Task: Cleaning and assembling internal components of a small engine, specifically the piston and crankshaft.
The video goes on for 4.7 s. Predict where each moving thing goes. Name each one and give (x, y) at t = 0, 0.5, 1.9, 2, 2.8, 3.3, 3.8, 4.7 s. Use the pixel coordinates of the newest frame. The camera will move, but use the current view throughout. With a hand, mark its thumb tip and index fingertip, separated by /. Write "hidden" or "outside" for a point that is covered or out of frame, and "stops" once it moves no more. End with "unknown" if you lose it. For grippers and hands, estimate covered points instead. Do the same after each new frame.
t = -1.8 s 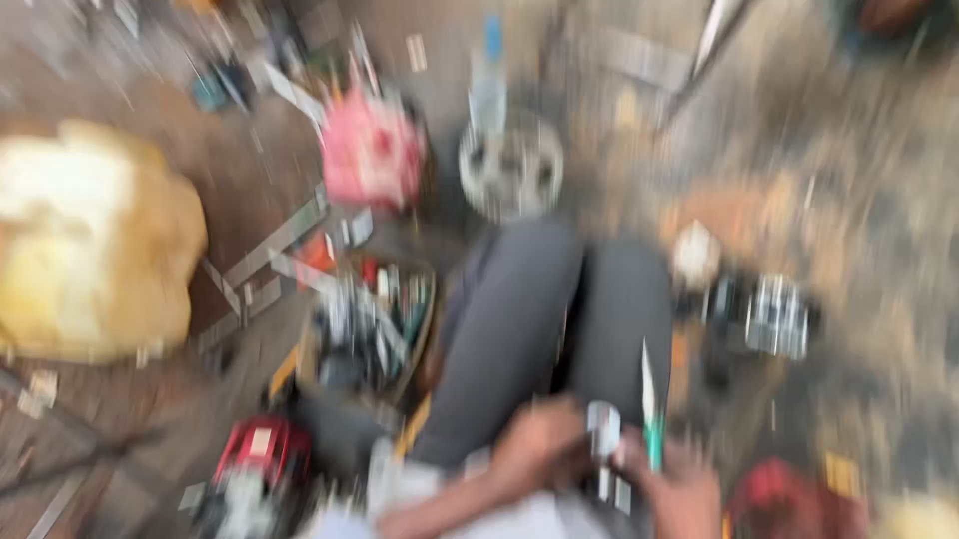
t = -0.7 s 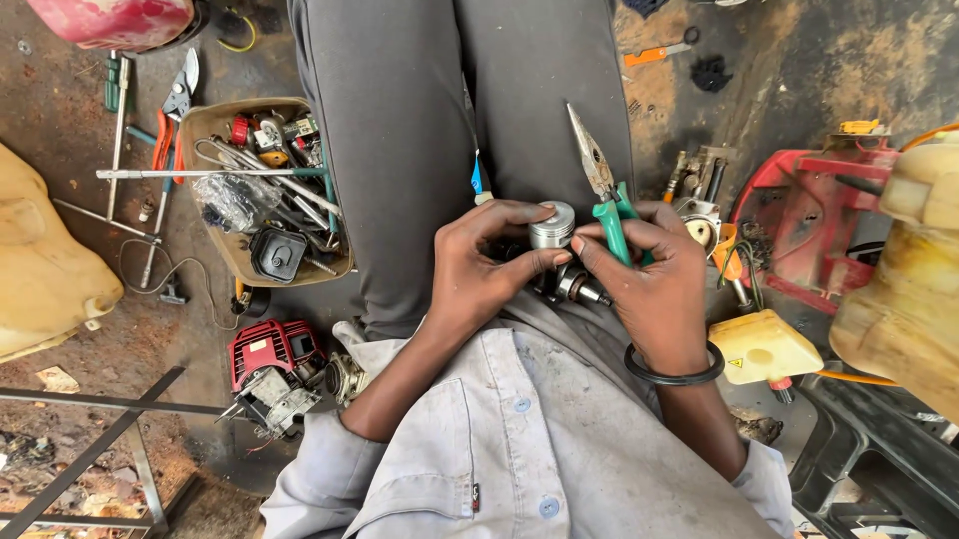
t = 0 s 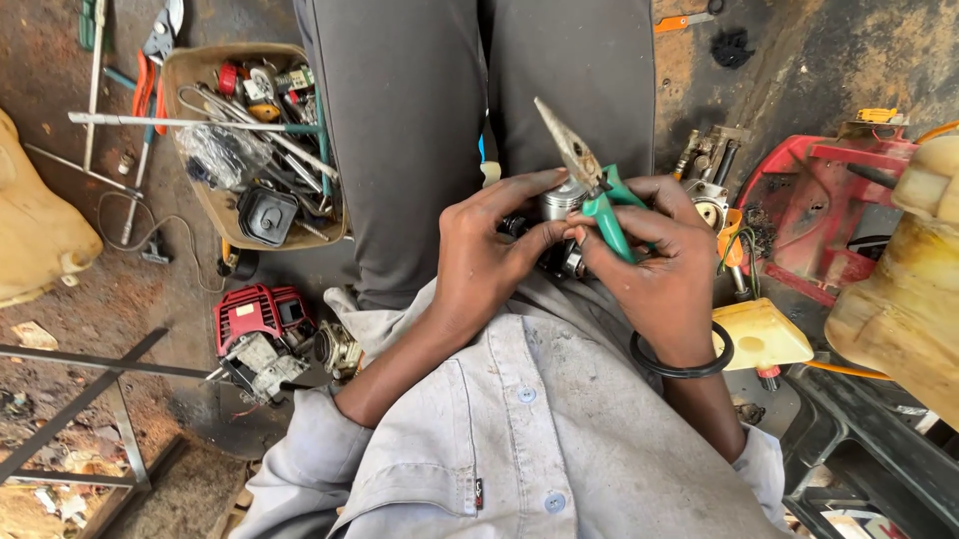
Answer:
green-handled needle-nose pliers: (595, 186) (649, 168) (576, 177) (608, 173) (638, 268) (650, 253) (651, 238) (633, 232)
silver piston and crankshaft assembly: (562, 205) (560, 198) (533, 214) (534, 209) (521, 183) (527, 191) stops
left hand: (576, 227)/(559, 169) (569, 227)/(557, 174) (541, 225)/(544, 186) (537, 224)/(539, 181) (527, 196)/(531, 161) (535, 206)/(538, 173) (543, 208)/(539, 178) (538, 203)/(545, 169)
right hand: (581, 233)/(580, 208) (618, 217)/(623, 194) (561, 225)/(575, 198) (590, 212)/(603, 199) (660, 298)/(651, 302) (676, 294)/(682, 296) (687, 285)/(702, 302) (671, 288)/(682, 258)

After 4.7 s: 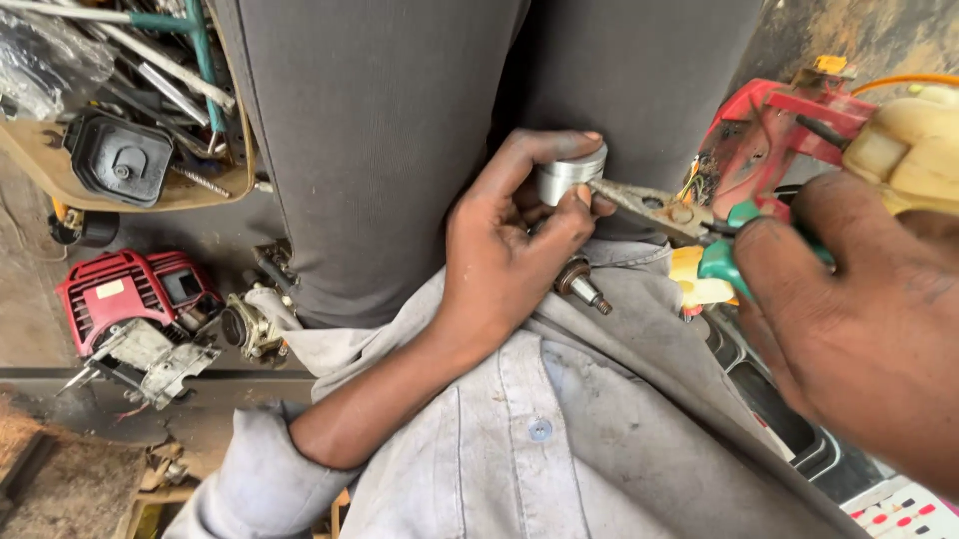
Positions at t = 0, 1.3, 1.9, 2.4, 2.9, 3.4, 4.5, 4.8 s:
green-handled needle-nose pliers: (698, 226) (705, 226) (709, 242) (702, 268) (679, 263) (692, 249) (692, 262) (690, 247)
silver piston and crankshaft assembly: (569, 174) (579, 171) (587, 178) (588, 180) (576, 168) (569, 165) (592, 158) (587, 154)
left hand: (584, 192)/(595, 145) (583, 195)/(594, 154) (592, 205)/(600, 156) (594, 209)/(595, 169) (595, 197)/(585, 162) (583, 191)/(571, 161) (612, 202)/(593, 157) (609, 190)/(576, 158)
right hand: (747, 298)/(770, 266) (764, 299)/(781, 257) (778, 296)/(818, 292) (769, 322)/(802, 336) (735, 316)/(768, 342) (727, 321)/(758, 309) (754, 318)/(780, 357) (766, 307)/(796, 370)

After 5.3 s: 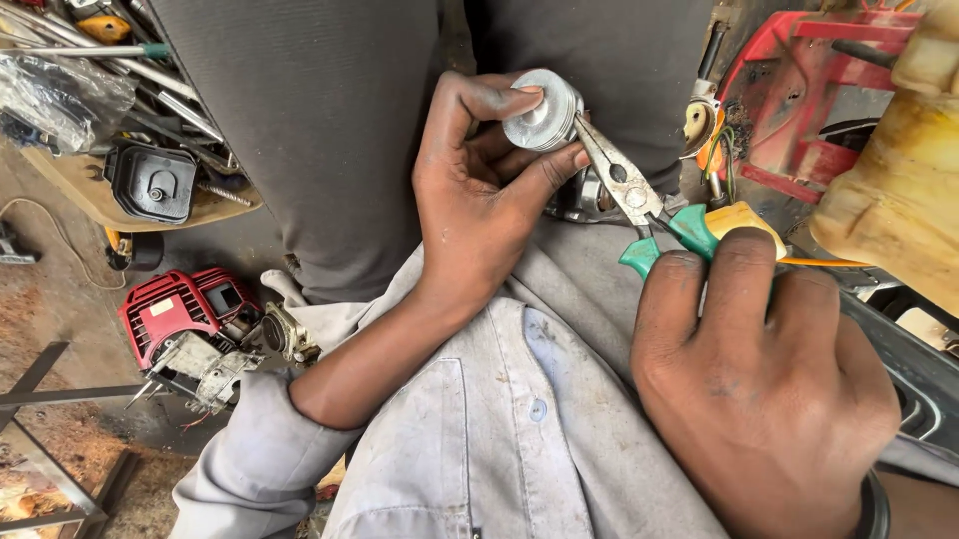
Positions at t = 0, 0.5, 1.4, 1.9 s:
green-handled needle-nose pliers: (643, 208) (653, 203) (657, 116) (647, 133)
silver piston and crankshaft assembly: (541, 115) (536, 147) (519, 136) (518, 134)
left hand: (573, 149)/(526, 121) (585, 167)/(570, 126) (579, 151)/(555, 113) (532, 138)/(549, 106)
right hand: (724, 260)/(724, 313) (748, 241)/(770, 285) (776, 176)/(748, 126) (784, 193)/(759, 129)

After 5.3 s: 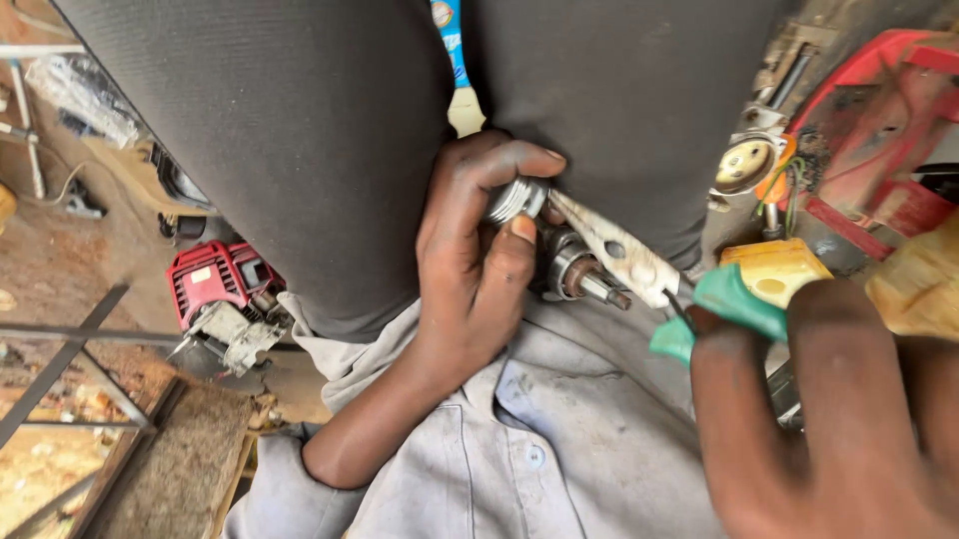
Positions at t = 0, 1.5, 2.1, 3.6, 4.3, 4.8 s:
green-handled needle-nose pliers: (662, 287) (650, 287) (660, 286) (665, 268) (665, 274) (658, 274)
silver piston and crankshaft assembly: (521, 202) (570, 276) (567, 283) (531, 188) (537, 203) (531, 207)
left hand: (525, 219)/(540, 180) (542, 220)/(556, 202) (542, 233)/(551, 214) (559, 220)/(544, 135) (567, 227)/(562, 167) (572, 222)/(563, 192)
right hand: (738, 328)/(774, 349) (670, 337)/(703, 330) (673, 346)/(703, 309) (704, 334)/(747, 335) (763, 330)/(777, 341) (754, 315)/(766, 337)

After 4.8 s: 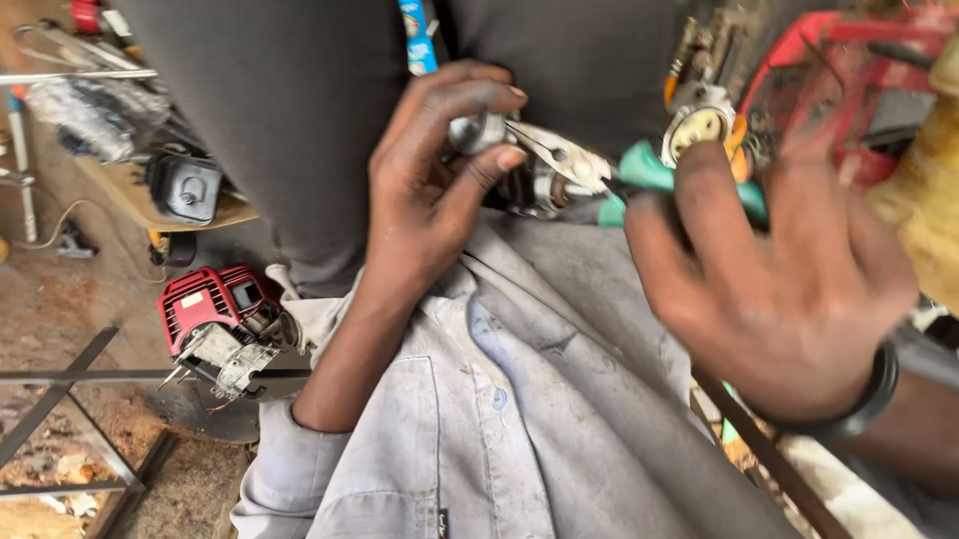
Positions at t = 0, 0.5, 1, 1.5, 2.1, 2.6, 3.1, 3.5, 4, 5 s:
green-handled needle-nose pliers: (599, 177) (612, 202) (610, 206) (612, 184) (597, 177) (591, 172) (604, 176) (600, 196) (630, 199) (613, 195)
silver piston and crankshaft assembly: (479, 133) (474, 138) (468, 138) (481, 127) (475, 115) (470, 117) (471, 114) (468, 124) (473, 141) (469, 144)
left hand: (521, 146)/(505, 113) (505, 151)/(498, 114) (497, 155)/(493, 117) (518, 160)/(496, 90) (520, 146)/(484, 84) (520, 143)/(508, 84) (520, 135)/(501, 83) (505, 127)/(499, 98) (525, 156)/(515, 120) (512, 169)/(490, 114)
right hand: (691, 202)/(701, 217) (666, 227)/(676, 221) (645, 256)/(669, 247) (673, 238)/(681, 242) (669, 221)/(662, 209) (663, 208)/(667, 208) (665, 240)/(673, 257) (650, 252)/(660, 264) (660, 249)/(681, 251) (661, 253)/(673, 259)

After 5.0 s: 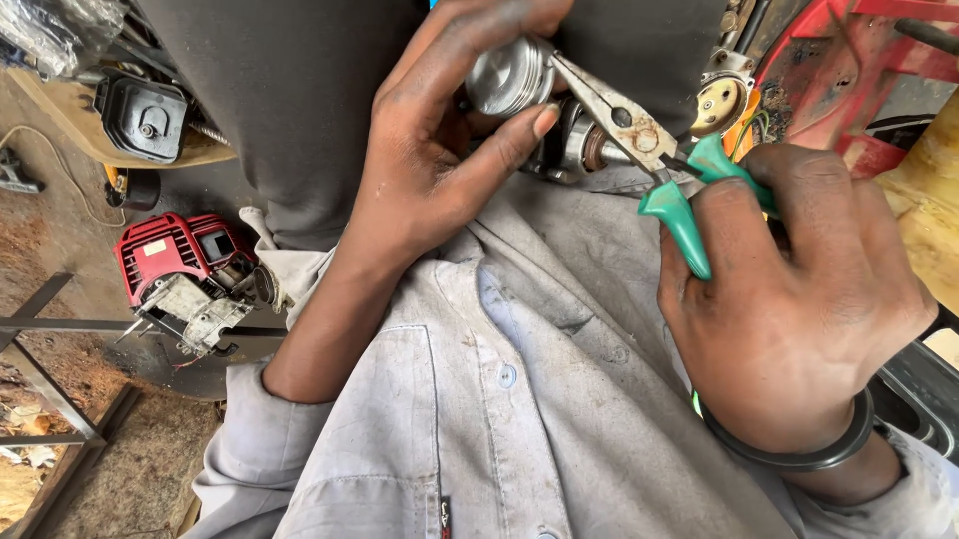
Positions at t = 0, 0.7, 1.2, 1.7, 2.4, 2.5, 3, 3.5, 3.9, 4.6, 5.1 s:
green-handled needle-nose pliers: (656, 153) (643, 137) (657, 119) (666, 114) (628, 99) (620, 107) (620, 118) (669, 98) (650, 100) (666, 70) (676, 73)
silver piston and crankshaft assembly: (509, 79) (507, 62) (494, 72) (488, 76) (464, 82) (462, 81) (464, 80) (454, 37) (469, 21) (492, 20) (478, 24)
left hand: (551, 115)/(542, 43) (547, 93)/(518, 38) (538, 104)/(527, 67) (533, 90)/(512, 54) (493, 94)/(495, 66) (491, 97)/(487, 63) (478, 95)/(493, 64) (522, 76)/(499, 14) (524, 22)/(531, 7) (525, 23)/(527, 10) (536, 42)/(522, 27)
right hand: (702, 219)/(719, 223) (729, 214)/(735, 224) (745, 213)/(749, 180) (754, 180)/(752, 165) (706, 191)/(699, 146) (700, 206)/(684, 150) (718, 175)/(702, 130) (694, 162)/(731, 127) (663, 160)/(704, 117) (727, 140)/(722, 72) (729, 135)/(718, 71)

